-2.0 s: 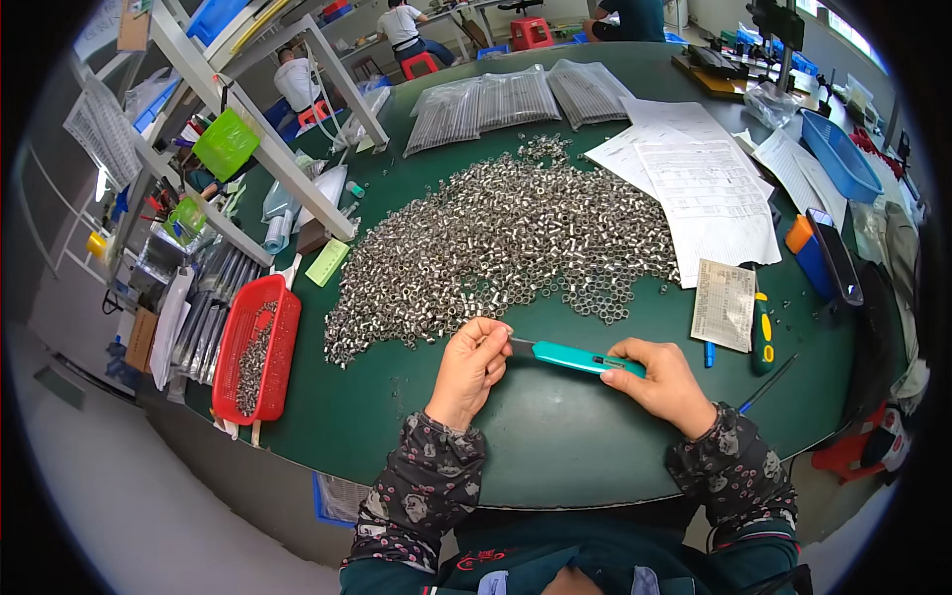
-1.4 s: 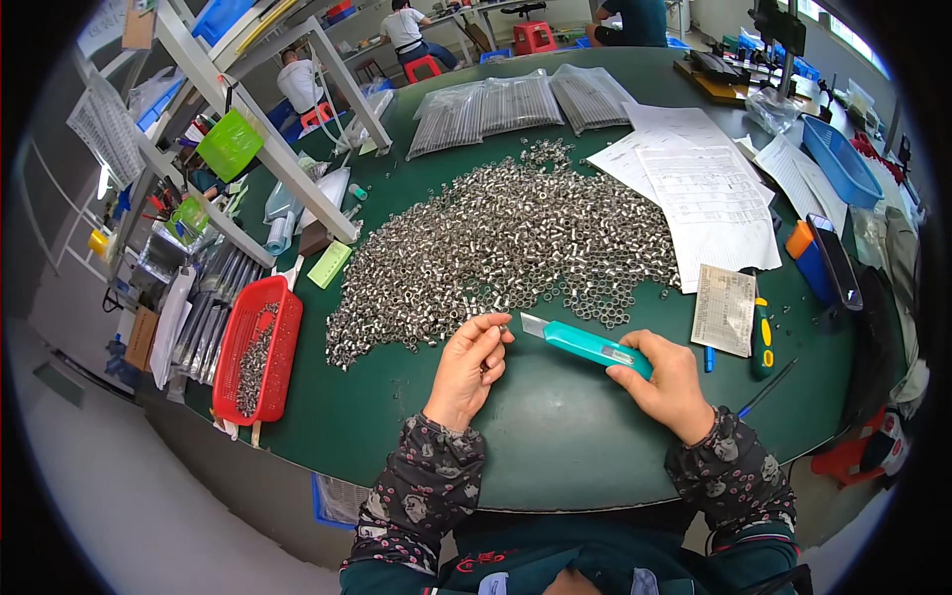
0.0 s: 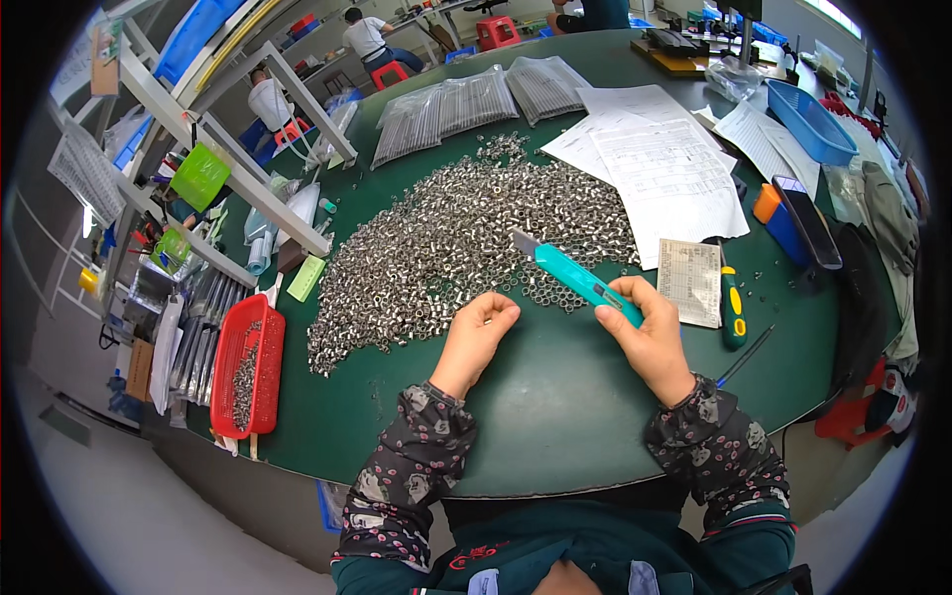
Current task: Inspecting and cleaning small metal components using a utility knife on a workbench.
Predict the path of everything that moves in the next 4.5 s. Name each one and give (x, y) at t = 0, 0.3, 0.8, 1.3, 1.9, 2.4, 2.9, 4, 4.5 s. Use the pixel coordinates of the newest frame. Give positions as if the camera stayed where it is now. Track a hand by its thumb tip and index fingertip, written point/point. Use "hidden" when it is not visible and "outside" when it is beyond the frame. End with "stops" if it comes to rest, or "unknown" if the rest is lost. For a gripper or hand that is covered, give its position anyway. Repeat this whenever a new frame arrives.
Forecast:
teal utility knife: (580, 281) (579, 284) (577, 286) (574, 287) (546, 338) (543, 343) (544, 348) hidden (543, 349)
handful of small metal rings: (495, 314) hidden hidden hidden (455, 340) (462, 332) (465, 337) stops
left hand: (512, 307)/(510, 312) (534, 305)/(529, 297) (526, 310)/(518, 298) (523, 308)/(512, 299) (456, 321)/(463, 312) (463, 326)/(466, 316) (464, 327)/(472, 322) (463, 322)/(476, 332) (462, 322)/(473, 337)

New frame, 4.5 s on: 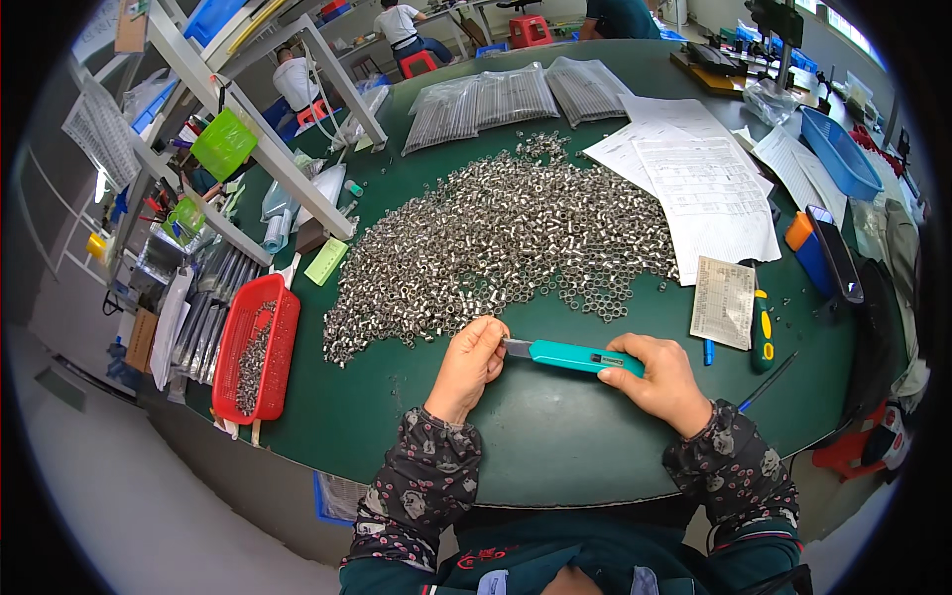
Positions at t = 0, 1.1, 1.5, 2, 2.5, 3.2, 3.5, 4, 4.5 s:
teal utility knife: (577, 357) (586, 360) (584, 350) (577, 355) (582, 352) (598, 346) (591, 339) (582, 354) (588, 340)
handful of small metal rings: (498, 342) (508, 367) (492, 334) (484, 335) (486, 337) (490, 328) (487, 328) (491, 332) (492, 334)
left hand: (495, 321)/(505, 338) (515, 351)/(509, 372) (490, 326)/(498, 321) (502, 333)/(500, 321) (503, 335)/(506, 324) (494, 326)/(499, 317) (487, 323)/(494, 314) (498, 327)/(502, 316) (498, 329)/(505, 323)
right hand: (604, 377)/(615, 355) (626, 373)/(635, 345) (611, 372)/(622, 348) (604, 373)/(609, 364) (610, 372)/(619, 360) (623, 365)/(631, 344) (618, 367)/(626, 343) (606, 375)/(614, 359) (609, 369)/(622, 347)

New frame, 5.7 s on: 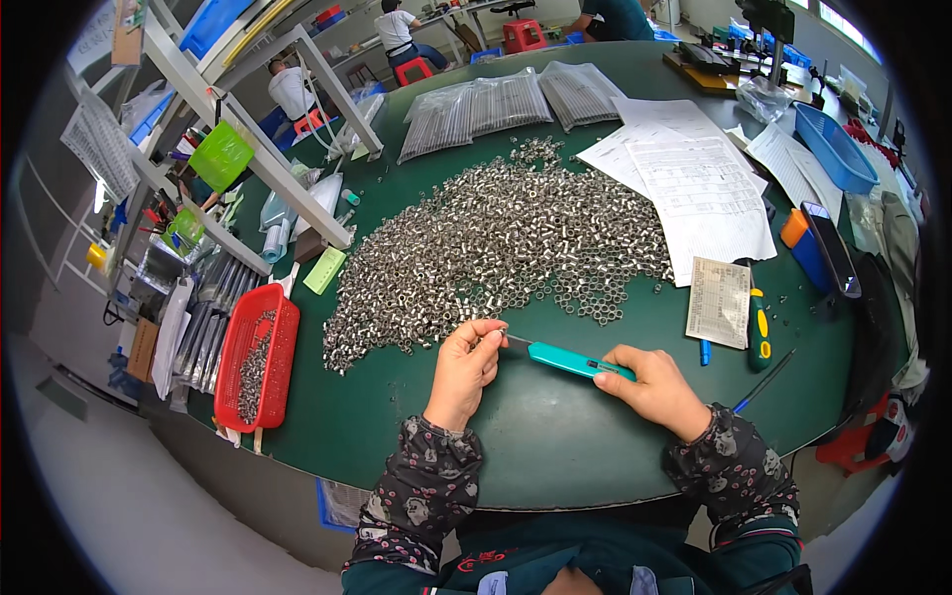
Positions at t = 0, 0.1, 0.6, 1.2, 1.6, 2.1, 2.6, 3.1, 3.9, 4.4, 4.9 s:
teal utility knife: (574, 361) (574, 360) (577, 359) (579, 362) (588, 343) (579, 361) (614, 304) (615, 294) (572, 349) (571, 361) (573, 361)
left hand: (496, 333)/(501, 325) (499, 337)/(506, 331) (492, 330)/(495, 320) (504, 342)/(507, 331) (495, 336)/(503, 327) (501, 340)/(510, 329) (484, 326)/(499, 328) (558, 315)/(553, 301) (485, 333)/(492, 322) (492, 338)/(496, 327) (494, 338)/(502, 334)
right hand: (596, 382)/(607, 372) (596, 384)/(607, 374) (599, 380)/(611, 367) (603, 380)/(611, 373) (609, 370)/(623, 357) (604, 381)/(616, 366) (628, 336)/(641, 327) (630, 325)/(641, 315) (596, 370)/(607, 359) (595, 378)/(599, 373) (597, 379)/(605, 368)

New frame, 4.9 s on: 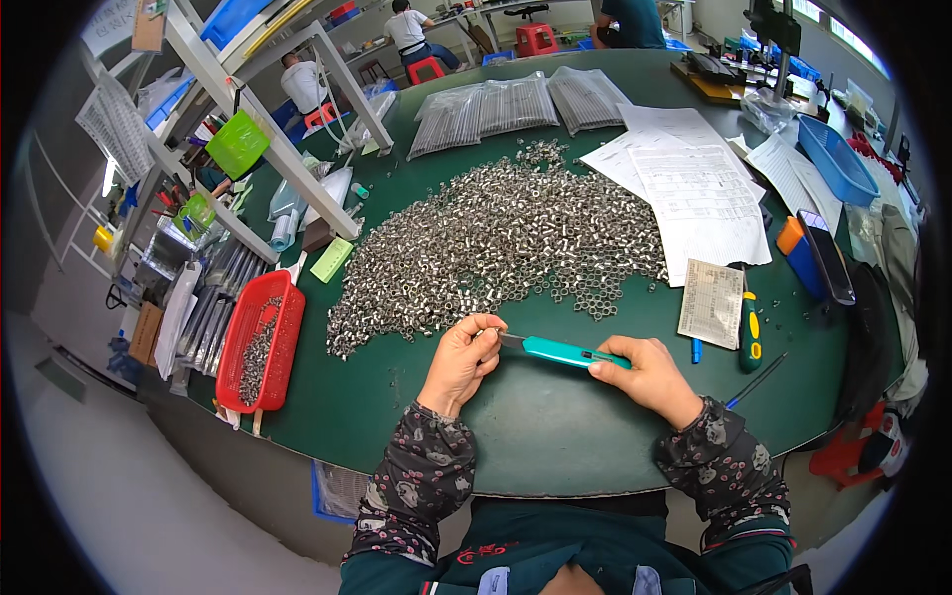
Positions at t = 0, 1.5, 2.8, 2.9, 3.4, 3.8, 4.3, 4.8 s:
handful of small metal rings: (491, 336) (492, 342) (492, 352) (490, 357) (497, 374) (506, 379) (495, 352) (485, 336)
left hand: (493, 329)/(501, 326) (489, 323)/(501, 335) (489, 325)/(496, 349) (494, 330)/(496, 357) (510, 350)/(495, 375) (519, 357)/(500, 383) (496, 330)/(502, 350) (491, 332)/(493, 324)
right hand: (591, 372)/(599, 363) (592, 374)/(603, 363) (595, 377)/(607, 362) (596, 381)/(607, 367) (607, 374)/(617, 351) (619, 367)/(628, 340) (622, 360)/(634, 340) (596, 371)/(606, 362)

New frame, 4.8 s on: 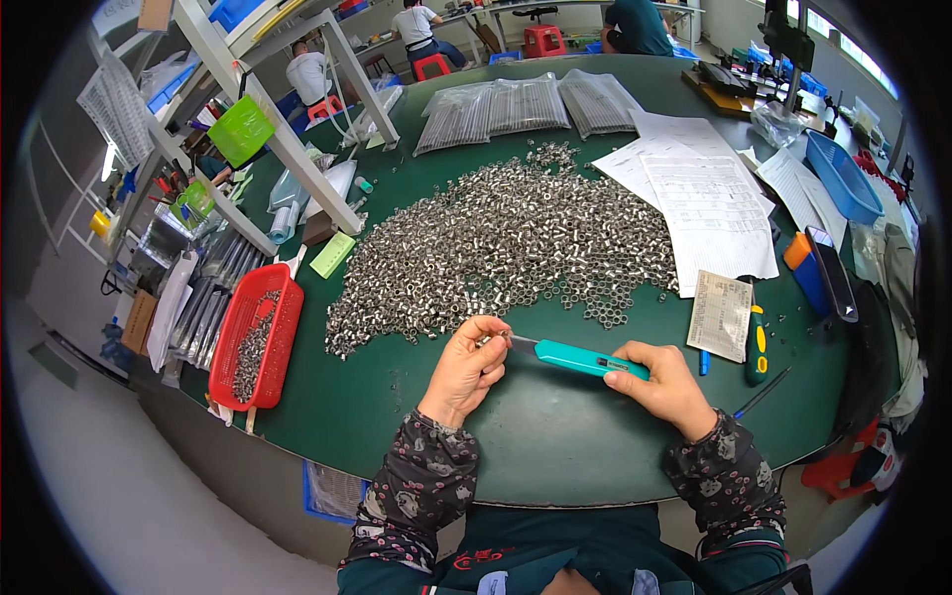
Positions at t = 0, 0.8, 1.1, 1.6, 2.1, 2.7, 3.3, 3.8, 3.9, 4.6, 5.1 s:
teal utility knife: (582, 360) (585, 353) (600, 346) (585, 355) (575, 365) (576, 362) (587, 340) (582, 351) (581, 354) (579, 364) (583, 355)
right hand: (606, 381)/(614, 371) (610, 375)/(625, 355) (625, 364)/(634, 345) (609, 377)/(620, 356) (601, 384)/(605, 375) (600, 382)/(610, 368) (605, 375)/(617, 358) (604, 377)/(616, 360) (603, 377)/(615, 362) (601, 386)/(609, 374) (606, 379)/(620, 359)

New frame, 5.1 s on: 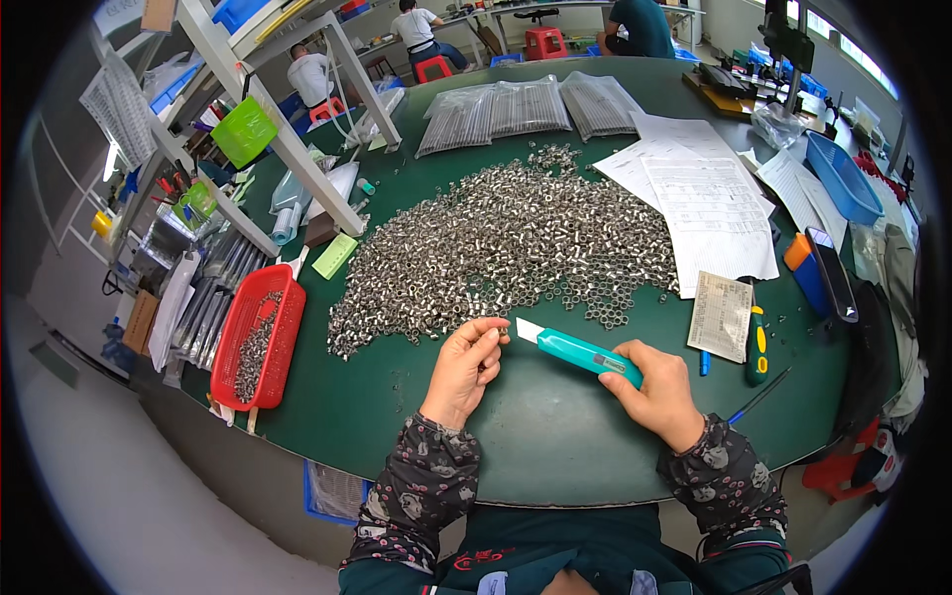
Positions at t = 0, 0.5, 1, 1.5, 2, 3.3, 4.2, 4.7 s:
teal utility knife: (583, 354) (576, 365) (593, 342) (583, 350) (589, 351) (620, 303) (579, 357) (571, 366)
handful of small metal rings: (492, 336) (496, 344) (493, 338) (479, 351) (231, 332) hidden hidden hidden
left hand: (496, 332)/(504, 323) (501, 335)/(511, 327) (488, 326)/(506, 331) (470, 325)/(485, 330) (209, 311)/(220, 305) (573, 313)/(565, 309) (478, 326)/(493, 333) (492, 331)/(503, 329)
right hand: (606, 378)/(619, 358) (600, 386)/(612, 371) (612, 370)/(624, 353) (604, 373)/(617, 356) (611, 373)/(620, 358) (634, 333)/(638, 328) (603, 384)/(605, 359) (595, 388)/(596, 366)

